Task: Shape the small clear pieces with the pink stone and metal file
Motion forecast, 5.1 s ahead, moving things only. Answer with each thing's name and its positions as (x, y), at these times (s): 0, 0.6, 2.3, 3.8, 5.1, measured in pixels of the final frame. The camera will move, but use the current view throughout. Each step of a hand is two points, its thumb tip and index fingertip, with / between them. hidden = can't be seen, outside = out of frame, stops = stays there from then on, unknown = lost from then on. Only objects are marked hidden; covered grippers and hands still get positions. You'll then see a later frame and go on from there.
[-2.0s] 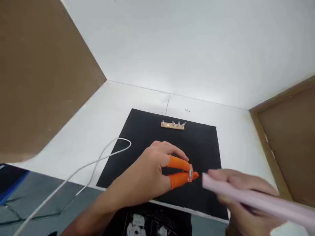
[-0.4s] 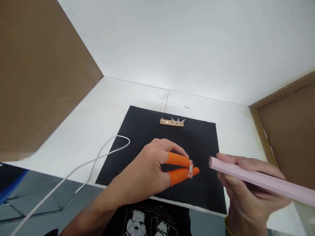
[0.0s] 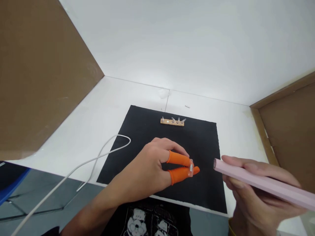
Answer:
long pink stone stick: (267, 183) (261, 197) (270, 184) (265, 198) (267, 182)
right hand: (219, 177)/(238, 172) (216, 181)/(232, 178) (223, 177)/(245, 172) (214, 184)/(232, 179) (217, 175)/(235, 169)

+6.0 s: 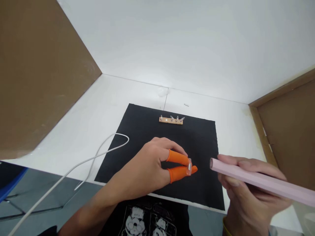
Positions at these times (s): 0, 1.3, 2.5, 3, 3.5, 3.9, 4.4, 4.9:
long pink stone stick: (265, 182) (265, 179) (255, 204) (261, 199) (248, 194) (238, 190) (212, 152) (209, 145)
small clear nail tip on peg: (190, 167) (188, 166) (188, 166) (188, 167) (188, 166) (180, 150) (166, 121) (169, 120)
left hand: (189, 171)/(191, 172) (189, 170)/(190, 171) (188, 170)/(190, 171) (188, 171)/(191, 173) (188, 170)/(191, 172) (179, 151)/(181, 151) (165, 123)/(166, 122) (166, 121)/(168, 121)
right hand: (214, 175)/(232, 170) (214, 173)/(230, 168) (207, 190)/(218, 184) (211, 188)/(223, 182) unknown

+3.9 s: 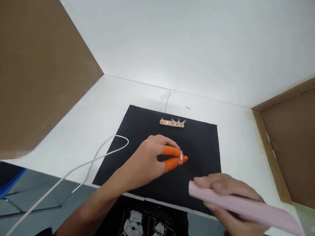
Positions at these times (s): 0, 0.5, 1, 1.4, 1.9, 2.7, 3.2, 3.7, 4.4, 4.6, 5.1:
long pink stone stick: (244, 207) (214, 160) (211, 152) (211, 153) (209, 155) (198, 149) (200, 147) (199, 148) (198, 148) (197, 149) (200, 148)
small clear nail tip on peg: (181, 157) (167, 124) (170, 123) (169, 121) stops
small clear nail tip on peg: (173, 121) (173, 121) (173, 121) (173, 121) (173, 121) (175, 123) (169, 151) (169, 153) (171, 151) stops
left hand: (180, 158)/(182, 158) (166, 126)/(167, 125) (167, 124)/(169, 124) (168, 124)/(168, 123) (171, 129)/(169, 117) (171, 123)/(173, 123) (172, 151)/(170, 149) (170, 159)/(166, 152) (168, 151)/(170, 152) stops
right hand: (202, 197)/(211, 192) (195, 160)/(199, 154) (195, 150)/(198, 149) (195, 152)/(198, 149) (193, 154)/(196, 151) (187, 149)/(187, 146) (189, 147)/(190, 144) (188, 147)/(189, 144) (187, 148)/(188, 144) (187, 149)/(187, 145) (191, 148)/(190, 146)

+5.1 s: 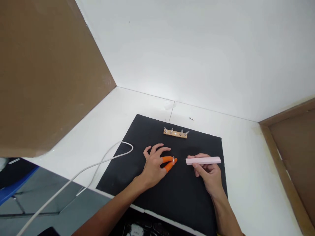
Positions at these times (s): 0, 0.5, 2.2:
small clear nail tip on peg: (174, 159) (174, 162) (182, 200)
left hand: (171, 160)/(173, 162) (173, 162)/(174, 163) (180, 197)/(179, 204)

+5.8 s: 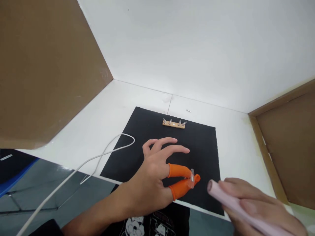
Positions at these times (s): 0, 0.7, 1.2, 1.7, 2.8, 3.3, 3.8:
long pink stone stick: hidden (212, 221) (223, 217) (247, 207) (259, 194) (249, 206) (234, 214)
small clear nail tip on peg: (191, 178) (190, 175) (190, 173) stops
left hand: (190, 176)/(190, 182) (189, 172)/(188, 178) (189, 171)/(188, 176) (187, 168)/(187, 175) stops

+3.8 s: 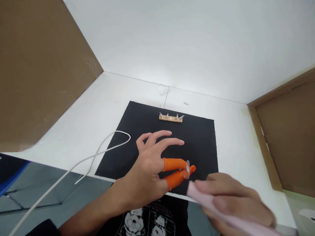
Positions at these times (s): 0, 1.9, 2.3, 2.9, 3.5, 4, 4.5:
long pink stone stick: (236, 218) (231, 214) (207, 218) (262, 195) (239, 212) (216, 220) (221, 217)
right hand: (204, 205)/(211, 206) (207, 196)/(210, 198) (222, 213)/(210, 213) (214, 185)/(228, 186) (207, 192)/(214, 195) (206, 207)/(205, 207) (213, 204)/(216, 208)

